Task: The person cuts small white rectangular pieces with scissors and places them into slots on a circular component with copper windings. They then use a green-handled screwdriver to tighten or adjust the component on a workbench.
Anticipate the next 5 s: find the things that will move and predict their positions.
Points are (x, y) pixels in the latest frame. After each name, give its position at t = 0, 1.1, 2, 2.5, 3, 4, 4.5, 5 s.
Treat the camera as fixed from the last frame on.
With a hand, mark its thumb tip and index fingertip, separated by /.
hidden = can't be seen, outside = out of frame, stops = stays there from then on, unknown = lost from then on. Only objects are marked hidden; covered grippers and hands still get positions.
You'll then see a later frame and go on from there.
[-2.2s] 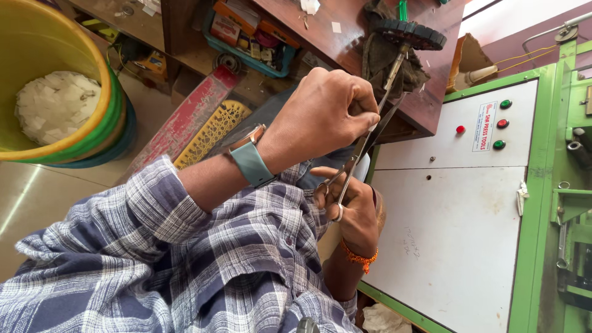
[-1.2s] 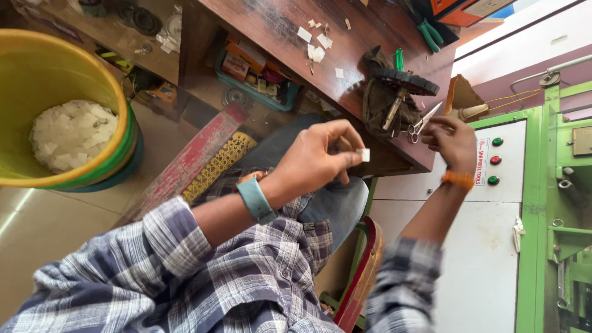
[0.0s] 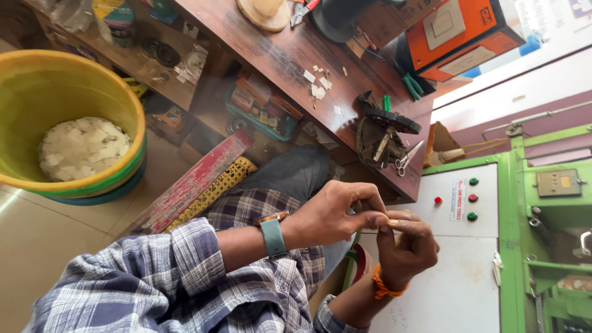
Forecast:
small white insulation piece: (387, 222) hidden hidden (398, 168) (389, 182) (371, 207) (376, 204) (392, 207)
circular stator with copper windings and shaft: (392, 121) (392, 121) (392, 121) (392, 121) (392, 121) (392, 121) (392, 121) (407, 139)
left hand: (383, 220)/(379, 217) (380, 183)/(387, 174) (391, 157)/(387, 152) (399, 163)/(395, 160) (396, 158)/(391, 152) (379, 193)/(379, 182) (385, 181)/(390, 169) (387, 153)/(414, 131)
right hand: (382, 216)/(397, 222) (390, 181)/(387, 180) (388, 164)/(394, 163) (394, 169)/(404, 171) (396, 160)/(391, 162) (364, 217)/(354, 204) (374, 201)/(370, 194) (395, 209)/(391, 205)

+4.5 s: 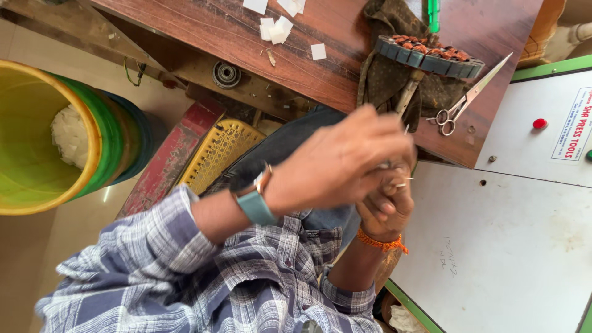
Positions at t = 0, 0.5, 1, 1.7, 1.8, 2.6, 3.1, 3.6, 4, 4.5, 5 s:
small white insulation piece: (403, 182) (425, 190) (445, 180) (448, 82) (454, 81) (483, 80) (465, 87) (470, 94) (467, 93) (464, 98) (471, 98)
circular stator with copper windings and shaft: (429, 56) (466, 77) (485, 68) (456, 51) (459, 51) (456, 62) (453, 67) (456, 71) (459, 75) (457, 83) (464, 84)
left hand: (400, 177)/(407, 162) (428, 102)/(481, 63) (459, 58)/(497, 47) (442, 63)/(481, 29) (445, 65)/(478, 30) (448, 69)/(470, 48) (442, 79)/(468, 54) (454, 84)/(478, 59) (450, 87)/(456, 73) (445, 95)/(454, 77) (454, 97)/(469, 76)
right hand: (400, 179)/(396, 167) (431, 193)/(424, 187) (446, 185)/(452, 182) (450, 82)/(460, 87) (455, 82)/(466, 87) (486, 80)/(498, 85) (471, 89)/(480, 89) (471, 95)/(485, 96) (471, 97)/(484, 95) (468, 103)/(479, 99) (474, 106)/(485, 100)

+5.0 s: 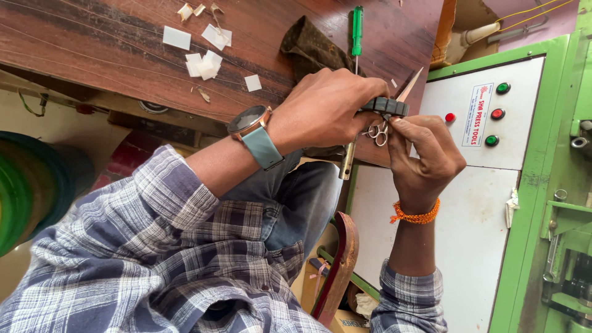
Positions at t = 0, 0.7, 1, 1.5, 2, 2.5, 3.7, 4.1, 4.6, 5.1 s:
small white insulation piece: (387, 117) (390, 121) (390, 122) (389, 124) (388, 122) (392, 125) hidden hidden (366, 151) hidden
circular stator with copper windings and shaft: (379, 106) (382, 111) (384, 113) (380, 113) (382, 112) (386, 114) (370, 135) (346, 152) (366, 140) (353, 135)
left hand: (373, 118)/(382, 98) (376, 123)/(377, 105) (377, 125)/(379, 109) (374, 123)/(369, 105) (374, 125)/(372, 102) (376, 129)/(378, 106) (357, 144)/(369, 118) (334, 165)/(361, 131) (359, 156)/(364, 120) (345, 147)/(343, 120)
right hand: (390, 124)/(397, 120) (395, 127)/(400, 124) (395, 126)/(402, 125) (388, 125)/(398, 128) (390, 129)/(399, 126) (395, 131)/(402, 130) (372, 144)/(414, 137) (343, 158)/(368, 134) (366, 149)/(386, 122) (362, 146)/(380, 125)

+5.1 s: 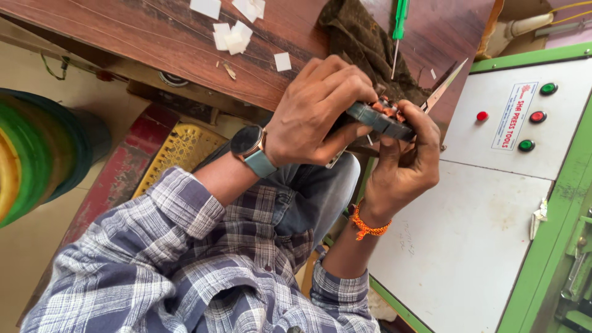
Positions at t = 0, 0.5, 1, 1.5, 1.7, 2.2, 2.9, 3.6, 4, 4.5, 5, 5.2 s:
circular stator with copper windings and shaft: (379, 118) (367, 121) (368, 114) (375, 120) (377, 122) (368, 121) (364, 117) (388, 85) (392, 92) (380, 85) (386, 83) (390, 85)
green-handled screwdriver: (400, 24) (400, 24) (400, 24) (400, 24) (400, 24) (400, 24) (400, 24) (399, 17) (471, 33) (554, 152) (544, 155) (532, 139)
left hand: (368, 131)/(370, 101) (358, 152)/(368, 106) (354, 135)/(367, 110) (373, 140)/(385, 114) (370, 143)/(389, 116) (347, 141)/(377, 108) (353, 148)/(370, 118) (367, 88)/(392, 66) (375, 103)/(400, 70) (370, 119)/(398, 80) (378, 121)/(407, 85) (382, 117)/(404, 87)
right hand: (387, 132)/(410, 111) (376, 135)/(401, 130) (379, 135)/(398, 129) (388, 135)/(406, 124) (386, 130)/(403, 121) (376, 132)/(389, 130) (379, 134)/(388, 138) (400, 20)/(415, 3) (451, 52)/(474, 25) (556, 175)/(570, 157) (530, 165)/outside (519, 147)/outside

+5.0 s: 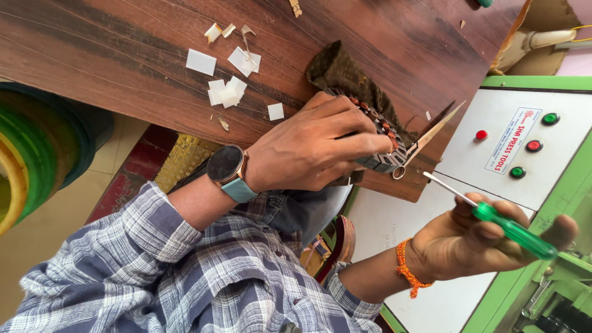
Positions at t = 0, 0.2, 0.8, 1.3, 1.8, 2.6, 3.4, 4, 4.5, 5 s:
circular stator with copper windings and shaft: (372, 137) (376, 139) (376, 137) (377, 134) (373, 132) (369, 133) (360, 128) (362, 129) (374, 128) (377, 123)
green-handled screwdriver: (504, 225) (494, 214) (460, 208) (446, 208) (429, 201) (459, 186) (436, 187) (448, 167) (486, 211) (474, 182)
left hand: (362, 169)/(390, 146) (366, 164)/(388, 146) (363, 165)/(383, 141) (367, 156)/(386, 131) (365, 155)/(386, 134) (368, 153)/(384, 132) (340, 155)/(355, 127) (338, 151)/(375, 130) (354, 138)/(376, 112) (364, 136)/(381, 111)
right hand: (497, 221)/(559, 229) (489, 205)/(565, 218) (447, 203)/(512, 204) (415, 193)/(458, 187) (388, 170)/(410, 160) (416, 169)/(435, 153) (415, 175)/(425, 154) (425, 157)/(439, 139) (475, 217)/(468, 178) (454, 171)/(470, 143)

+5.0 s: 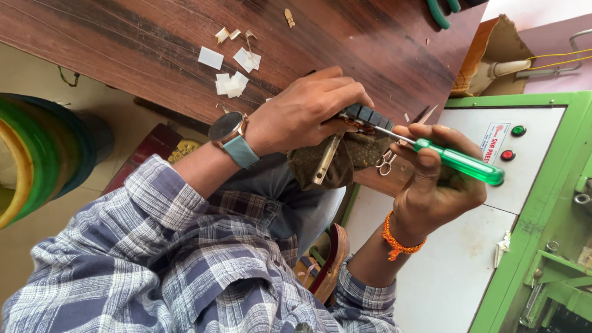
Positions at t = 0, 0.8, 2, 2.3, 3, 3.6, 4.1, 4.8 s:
circular stator with copper windings and shaft: (361, 117) (353, 109) (354, 100) (354, 102) (362, 115) (362, 116) (359, 95) (358, 103)
green-handled screwdriver: (446, 156) (435, 138) (455, 151) (437, 148) (447, 145) (423, 172) (405, 157) (375, 39)
left hand: (350, 131)/(364, 105) (350, 124)/(364, 97) (349, 112)/(369, 81) (349, 115)/(370, 86) (353, 126)/(384, 98) (354, 129)/(381, 100) (348, 104)/(372, 72) (342, 104)/(358, 92)
right hand: (428, 147)/(441, 127) (412, 129)/(426, 111) (460, 151)/(453, 132) (439, 147)/(434, 127) (433, 132)/(436, 125) (411, 159)/(412, 147) (385, 142)/(395, 126) (401, 120)/(398, 111)

